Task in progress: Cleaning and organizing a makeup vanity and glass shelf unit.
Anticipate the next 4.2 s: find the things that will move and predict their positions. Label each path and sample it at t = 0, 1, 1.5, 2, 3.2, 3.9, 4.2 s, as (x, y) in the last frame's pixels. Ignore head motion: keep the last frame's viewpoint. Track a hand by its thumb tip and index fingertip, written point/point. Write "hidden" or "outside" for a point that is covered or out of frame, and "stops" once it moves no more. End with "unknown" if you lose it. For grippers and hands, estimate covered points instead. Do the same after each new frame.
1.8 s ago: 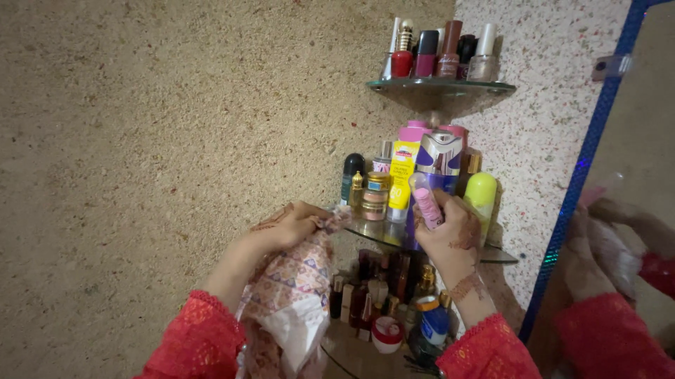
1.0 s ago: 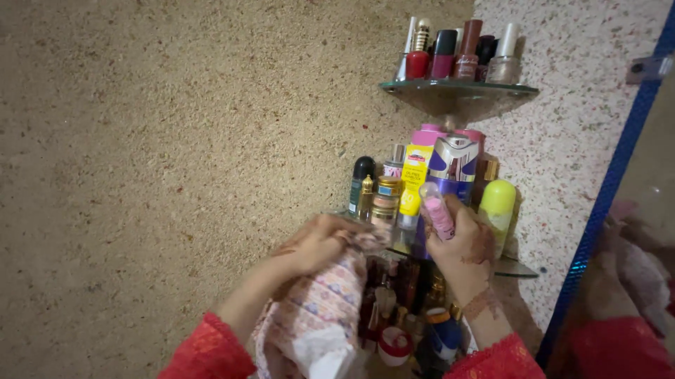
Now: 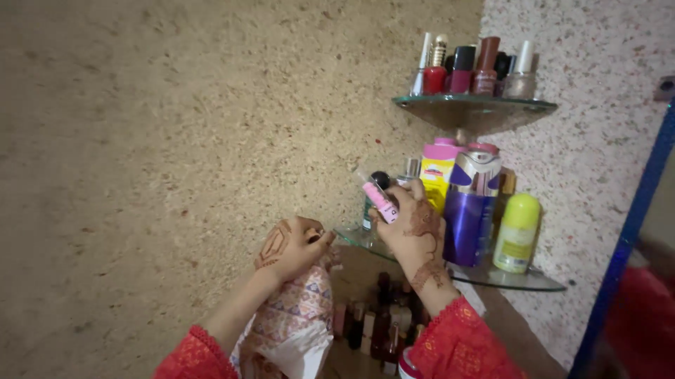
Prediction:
patterned pink cloth: (293, 316) (315, 303) (318, 307) (310, 302) (321, 289) (317, 308) (318, 311)
small pink tube with clear cap: (378, 197) (400, 191) (407, 193) (404, 173) (380, 177) (374, 217) (371, 216)
slim gold perfume bottle: (384, 217) (379, 224) (392, 232) (375, 246) stops
dark green roll-on with black cap: (373, 202) (373, 202) (373, 202) (373, 202) (351, 215) (353, 225) (354, 228)
left hand: (329, 237)/(312, 229) (349, 235)/(340, 226) (352, 232)/(342, 225) (346, 230)/(347, 232) (359, 230)/(330, 203) (361, 244)/(328, 219) (360, 248)/(331, 226)
right hand: (369, 214)/(387, 196) (398, 214)/(409, 199) (416, 218)/(422, 204) (401, 195)/(414, 171) (380, 182)/(390, 152) (374, 203)/(378, 179) (363, 202)/(373, 183)

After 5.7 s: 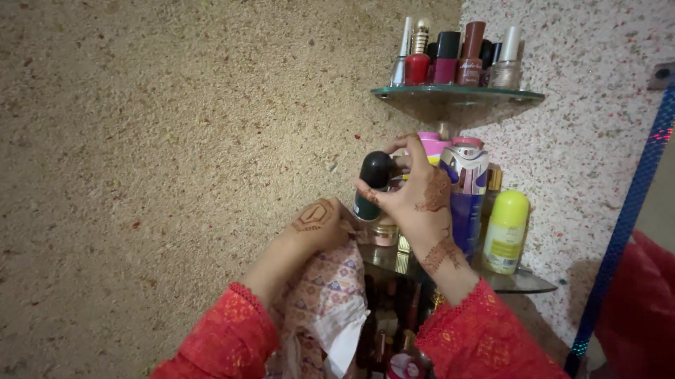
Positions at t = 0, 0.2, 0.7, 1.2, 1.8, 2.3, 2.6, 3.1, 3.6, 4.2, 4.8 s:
patterned pink cloth: (325, 303) (323, 298) (330, 306) (284, 312) (278, 325) (284, 326) (295, 337) (306, 330) (325, 325) (322, 314) (337, 307)
dark green roll-on with black cap: (371, 186) (371, 187) (383, 187) (371, 200) (369, 211) (366, 218) (372, 170) stops
purple spray can: (464, 205) (464, 205) (464, 205) (464, 205) (464, 205) (464, 205) (464, 205) (464, 205) (486, 189) (459, 184) (445, 171)
left hand: (350, 228)/(347, 225) (350, 228)/(346, 225) (354, 233)/(360, 231) (309, 242)/(300, 233) (293, 253)/(303, 241) (297, 247)/(309, 234) (307, 257)/(317, 244) (310, 267)/(327, 267) (325, 261)/(339, 261) (329, 249)/(340, 243) (337, 252)/(357, 247)
right hand: (357, 184)/(393, 151) (357, 185)/(391, 153) (364, 184)/(397, 156) (350, 198)/(378, 165) (347, 205)/(370, 178) (351, 227)/(370, 185) (352, 228)/(373, 212) (440, 243)/(468, 234) (451, 235)/(473, 206) (435, 193)/(457, 139) (473, 189)/(497, 157)

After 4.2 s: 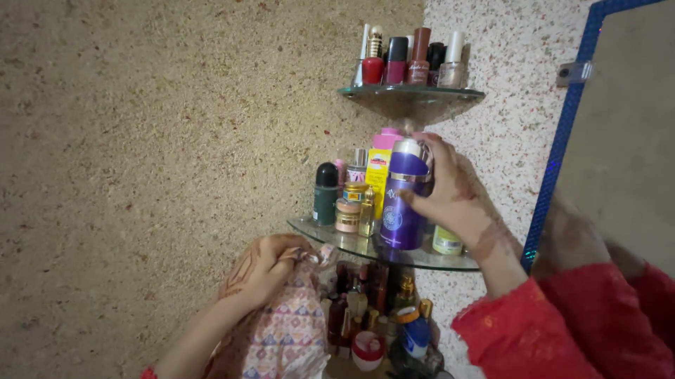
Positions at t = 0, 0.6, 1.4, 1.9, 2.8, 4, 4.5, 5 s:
patterned pink cloth: (285, 324) (301, 315) (303, 304) (302, 312) outside outside outside outside
purple spray can: (406, 196) (413, 270) stops
lime yellow roll-on bottle: (448, 226) (448, 226) (426, 199) (434, 196) (470, 289) stops
left hand: (291, 256)/(303, 248) (300, 257)/(321, 251) (302, 252)/(321, 248) (305, 251)/(320, 243) (305, 333)/(297, 297) outside/(356, 360) outside (319, 321)/(317, 298)
right hand: (395, 194)/(417, 138) (433, 188)/(457, 156) (435, 208)/(438, 169) (435, 197)/(444, 164) outside (426, 348)/(424, 347) (422, 317)/(413, 326) (349, 367)/(353, 317)

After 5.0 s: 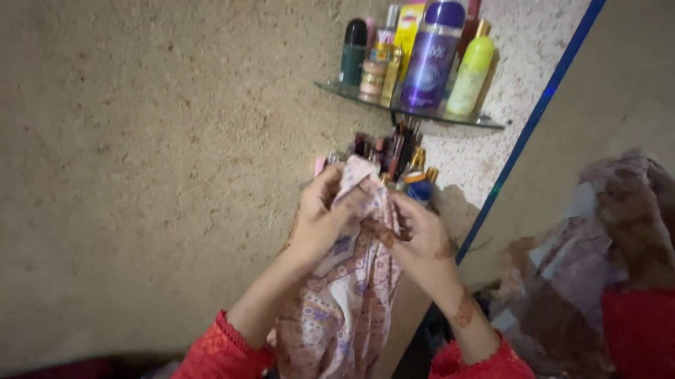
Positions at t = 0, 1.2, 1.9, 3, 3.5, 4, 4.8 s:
patterned pink cloth: (343, 284) (323, 161) (336, 144) (338, 131) (344, 133) (448, 117) (463, 124)
left hand: (365, 192)/(363, 178) (384, 20)/(384, 5) (384, 26)/(382, 10) outside outside outside outside
right hand: (381, 228)/(387, 197) (530, 62)/(534, 18) (480, 56)/(470, 9) (507, 27)/outside (529, 37)/outside (567, 39)/outside (570, 43)/(579, 4)

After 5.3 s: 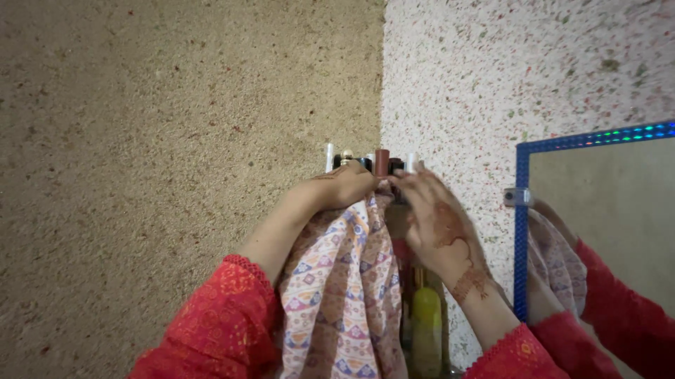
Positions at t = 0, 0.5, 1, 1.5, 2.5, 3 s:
patterned pink cloth: (343, 286) (321, 294) (295, 298) (279, 292) (271, 301) (254, 324)
left hand: (381, 182)/(360, 176) (354, 180)/(345, 182) (322, 186)/(325, 193) (309, 183)/(310, 194) (310, 190)/(300, 188) (274, 195)/(276, 196)
right hand: (420, 219)/(398, 179) (398, 230)/(377, 173) (375, 224)/(358, 186) (366, 223)/(352, 185) (357, 220)/(343, 182) (368, 242)/(370, 185)

